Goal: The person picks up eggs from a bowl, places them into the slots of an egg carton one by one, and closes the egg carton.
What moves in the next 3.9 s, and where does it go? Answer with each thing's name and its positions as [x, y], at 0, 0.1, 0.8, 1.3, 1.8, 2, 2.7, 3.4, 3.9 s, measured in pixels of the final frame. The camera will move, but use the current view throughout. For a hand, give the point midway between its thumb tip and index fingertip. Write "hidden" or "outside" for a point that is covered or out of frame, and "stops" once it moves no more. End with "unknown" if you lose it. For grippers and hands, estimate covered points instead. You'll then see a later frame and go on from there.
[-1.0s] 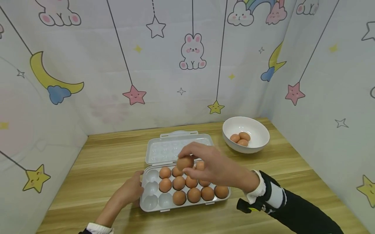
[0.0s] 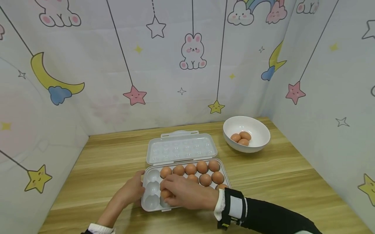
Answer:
right hand: [163, 195] [162, 197] [161, 201] [162, 196] [176, 171] [185, 160] [215, 131] [231, 119] [236, 123]

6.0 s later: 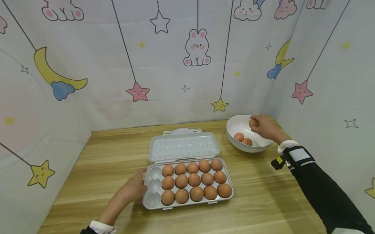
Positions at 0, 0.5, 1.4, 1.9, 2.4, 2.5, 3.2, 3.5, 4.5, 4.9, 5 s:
brown egg: [254, 123] [250, 117] [201, 129] [166, 152] [156, 165] [155, 166] [153, 173] stops
right hand: [247, 122] [242, 117] [195, 129] [161, 151] [150, 165] [150, 166] [149, 173] [149, 171] [164, 155] [185, 141] [189, 139]

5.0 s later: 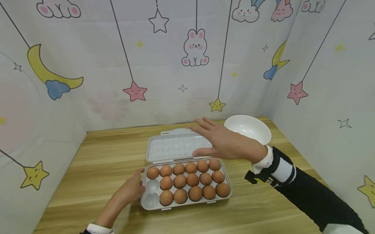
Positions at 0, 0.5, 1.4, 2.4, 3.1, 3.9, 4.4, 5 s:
brown egg: [244, 142] [244, 142] [244, 142] [243, 141] [244, 141] [249, 141] [251, 141] [254, 139]

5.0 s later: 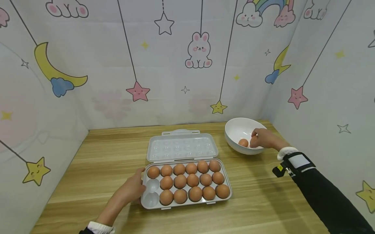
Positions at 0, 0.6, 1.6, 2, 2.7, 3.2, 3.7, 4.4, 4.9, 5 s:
brown egg: [255, 141] [250, 124] [188, 149] [162, 166] [152, 178] stops
right hand: [247, 141] [237, 125] [182, 149] [158, 167] [148, 178] [148, 182] [147, 181] [165, 153] [195, 130] [202, 126]

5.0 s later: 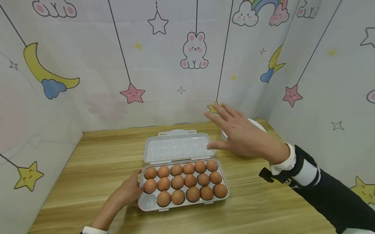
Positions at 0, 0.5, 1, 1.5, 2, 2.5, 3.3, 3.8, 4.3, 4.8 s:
brown egg: [239, 142] [239, 142] [239, 142] [239, 142] [239, 142] [238, 141] [242, 140] [244, 125] [235, 123] [221, 132]

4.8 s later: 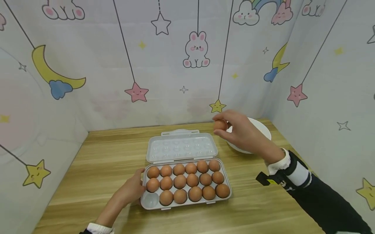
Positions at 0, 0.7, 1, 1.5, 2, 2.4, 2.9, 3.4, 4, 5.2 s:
brown egg: [220, 127] [185, 151] [171, 165] [154, 186] [151, 195] [151, 198] [149, 201] [150, 200] stops
left hand: [142, 177] [142, 177] [143, 177] [143, 178] [142, 178] [142, 178] [143, 178] [143, 177] [145, 165] [146, 133]
right hand: [210, 127] [178, 153] [165, 167] [148, 189] [146, 196] [146, 202] [145, 203] [146, 198] [164, 172] [205, 131]

